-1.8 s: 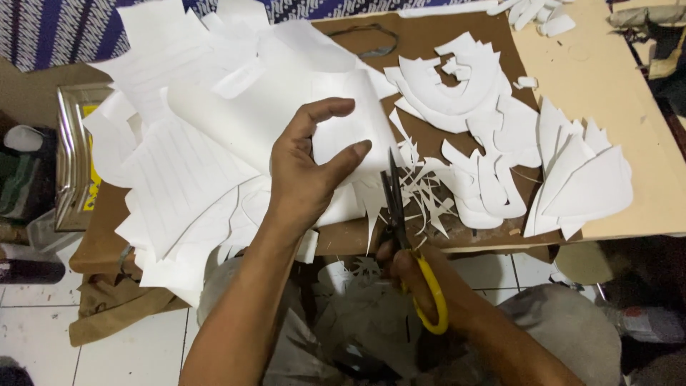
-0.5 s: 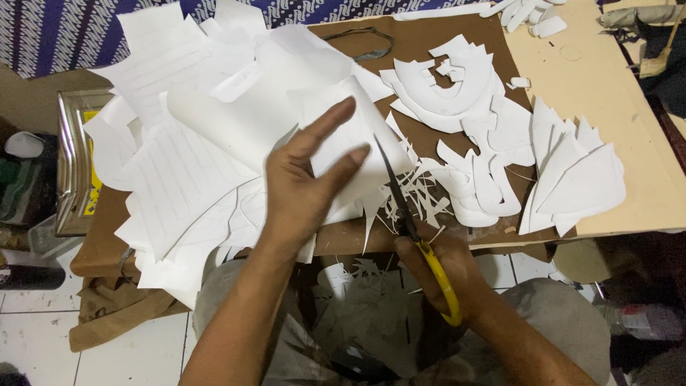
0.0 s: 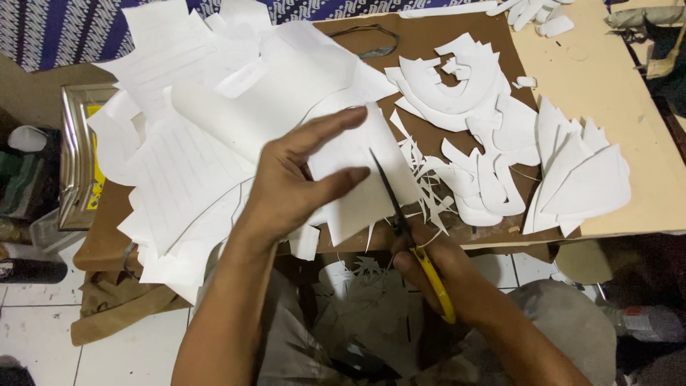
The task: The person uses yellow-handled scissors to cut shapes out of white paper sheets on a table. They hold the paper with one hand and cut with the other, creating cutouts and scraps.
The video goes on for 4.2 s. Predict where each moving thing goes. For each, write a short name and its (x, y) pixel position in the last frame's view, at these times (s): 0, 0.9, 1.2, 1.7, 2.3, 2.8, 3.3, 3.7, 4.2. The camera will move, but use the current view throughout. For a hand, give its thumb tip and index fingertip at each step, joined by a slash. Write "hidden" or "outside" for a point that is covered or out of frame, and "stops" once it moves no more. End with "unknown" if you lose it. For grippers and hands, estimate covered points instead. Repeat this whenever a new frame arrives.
yellow-handled scissors: (412, 238) (416, 234) (418, 225) (435, 188) (493, 152) (465, 178) (412, 229) (412, 221) (413, 217)
small white paper piece: (362, 172) (360, 171) (375, 176) (360, 145) (404, 191) (406, 146) (343, 96) (351, 103) (349, 101)
left hand: (366, 176)/(359, 113) (375, 178)/(363, 101) (388, 190)/(380, 99) (335, 124)/(317, 121) (405, 197)/(409, 161) (421, 201)/(424, 158) (373, 149)/(348, 100) (386, 156)/(359, 107) (385, 156)/(356, 104)
right hand: (396, 255)/(394, 256) (396, 246)/(383, 238) (401, 234)/(390, 219) (413, 205)/(404, 214) (442, 157)/(450, 174) (424, 198)/(431, 206) (398, 240)/(387, 221) (398, 232)/(387, 228) (396, 226)/(401, 246)

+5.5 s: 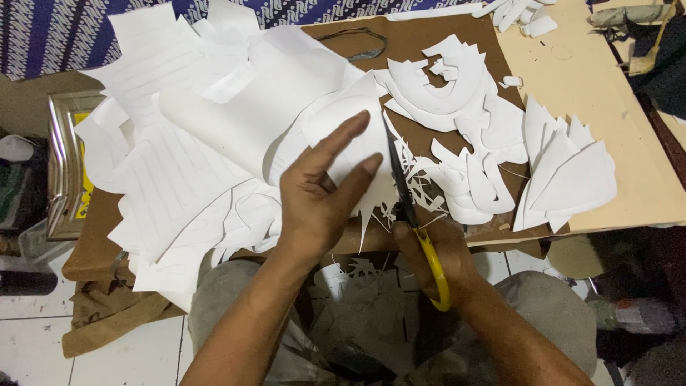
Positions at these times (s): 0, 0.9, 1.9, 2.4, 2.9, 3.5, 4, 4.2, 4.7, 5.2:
yellow-handled scissors: (411, 211) (425, 208) (434, 214) (432, 219) (435, 235) (425, 204) (419, 201) (424, 203) (425, 207) (440, 198)
small white paper piece: (352, 134) (374, 168) (371, 182) (356, 181) (338, 187) (368, 114) (351, 141) (355, 143) (346, 145) (369, 150)
left hand: (376, 165)/(361, 120) (390, 179)/(391, 149) (374, 200)/(389, 156) (354, 199)/(374, 156) (333, 206)/(366, 166) (397, 173)/(369, 121) (389, 167)/(373, 136) (395, 168)/(379, 135) (384, 163)/(372, 138) (401, 176)/(398, 147)
right hand: (394, 224)/(389, 232) (413, 218)/(407, 203) (422, 224)/(412, 221) (419, 231)/(416, 226) (420, 248)/(422, 236) (408, 213)/(412, 236) (402, 220)/(395, 214) (411, 219)/(413, 212) (415, 223)/(411, 215) (421, 210)/(410, 201)

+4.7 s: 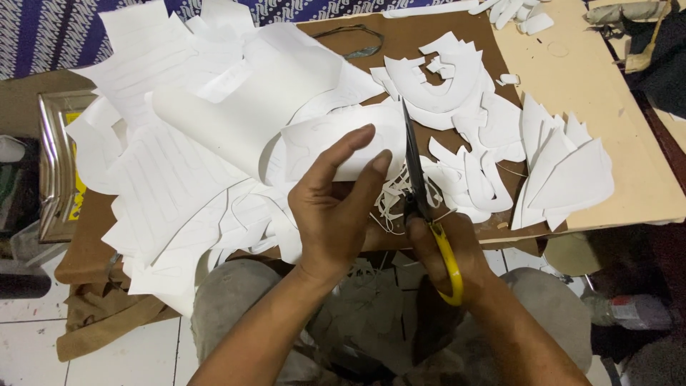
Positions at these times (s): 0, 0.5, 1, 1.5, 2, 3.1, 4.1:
yellow-handled scissors: (424, 206) (440, 197) (416, 207) (417, 206) (425, 209) (424, 221) (439, 198)
small white paper piece: (345, 144) (369, 149) (340, 138) (346, 142) (346, 137) (339, 128) (346, 144)
left hand: (384, 162)/(372, 136) (402, 175)/(398, 145) (386, 159)/(365, 138) (391, 163)/(368, 139) (390, 165)/(374, 136) (367, 154)/(354, 117) (360, 151)/(360, 124)
right hand: (415, 222)/(411, 214) (421, 209)/(410, 199) (403, 220)/(402, 239) (401, 224)/(399, 239) (415, 223)/(413, 217) (411, 234)/(419, 245) (423, 209)/(417, 242)

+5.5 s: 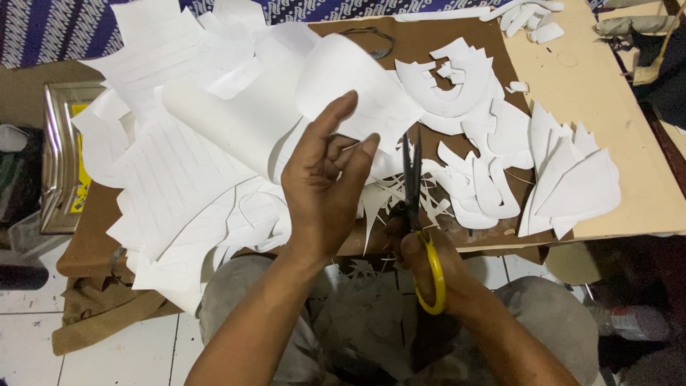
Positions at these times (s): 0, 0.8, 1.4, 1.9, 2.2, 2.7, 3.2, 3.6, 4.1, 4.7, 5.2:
yellow-handled scissors: (416, 223) (414, 216) (423, 221) (420, 225) (424, 221) (428, 222) (427, 226) (427, 223) (438, 229) stops
small white paper piece: (357, 94) (371, 104) (371, 100) (378, 111) (386, 117) (391, 120) (394, 122) (410, 114) (431, 121) (419, 118) (418, 120)
left hand: (372, 147)/(348, 101) (390, 156)/(353, 112) (389, 155)/(353, 97) (391, 160)/(369, 108) (397, 165)/(384, 110) (401, 170)/(386, 107) (389, 169)/(381, 109) (404, 163)/(381, 107) (420, 172)/(405, 115) (416, 170)/(390, 120) (414, 169)/(391, 112)
right hand: (404, 235)/(405, 269) (398, 228)/(380, 233) (410, 228)/(399, 226) (405, 237)/(391, 235) (413, 237)/(398, 232) (417, 234)/(408, 225) (413, 234)/(403, 219) (411, 238)/(400, 237) (423, 243)/(410, 235) (419, 239)/(409, 232) (425, 241)/(413, 230)

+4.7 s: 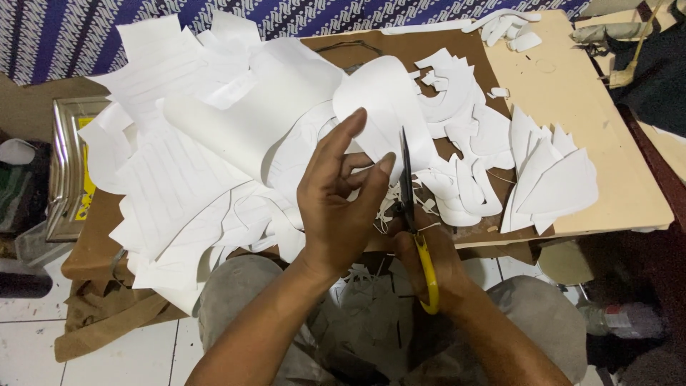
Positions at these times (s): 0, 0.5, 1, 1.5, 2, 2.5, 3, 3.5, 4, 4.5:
yellow-handled scissors: (413, 223) (415, 224) (418, 231) (411, 241) (416, 236) (415, 243) (413, 249) (419, 246) stops
small white paper piece: (386, 118) (386, 120) (387, 127) (381, 143) (405, 155) (388, 167) (387, 197) (391, 194) (401, 187) (397, 170)
left hand: (386, 165)/(360, 121) (385, 164)/(362, 114) (380, 170)/(363, 116) (362, 166)/(349, 110) (384, 178)/(381, 123) (366, 167)/(368, 135) (368, 208)/(387, 158) (373, 206)/(389, 156) (364, 199)/(380, 159) (366, 188)/(377, 152)
right hand: (398, 232)/(390, 228) (401, 233)/(394, 225) (404, 238)/(400, 232) (399, 251)/(402, 252) (401, 246)/(400, 237) (399, 251)/(408, 263) (394, 266)/(384, 242) (398, 252)/(398, 251) (406, 256)/(412, 252) (403, 252)/(421, 278)

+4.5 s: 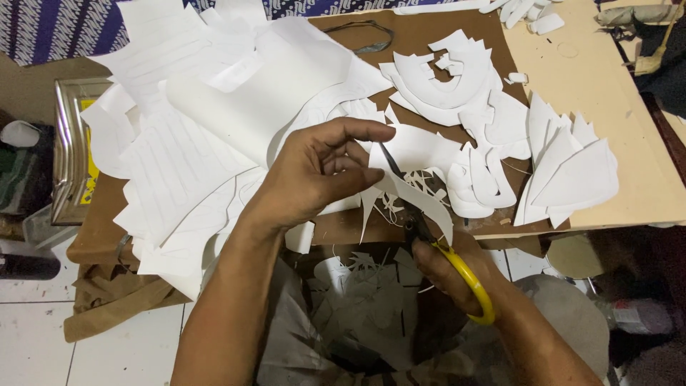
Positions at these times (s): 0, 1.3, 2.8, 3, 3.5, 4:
small white paper piece: (413, 159) (399, 144) (392, 166) (390, 167) (390, 166) (389, 160)
left hand: (378, 178)/(391, 139) (369, 183)/(388, 124) (366, 198)/(391, 144) (362, 198)/(390, 145) (363, 196)/(390, 141) (369, 188)/(382, 139)
right hand: (414, 245)/(432, 272) (402, 253)/(406, 268) (409, 251)/(400, 245) (412, 255)/(406, 253) (409, 254)/(409, 255) (414, 252)/(413, 255)

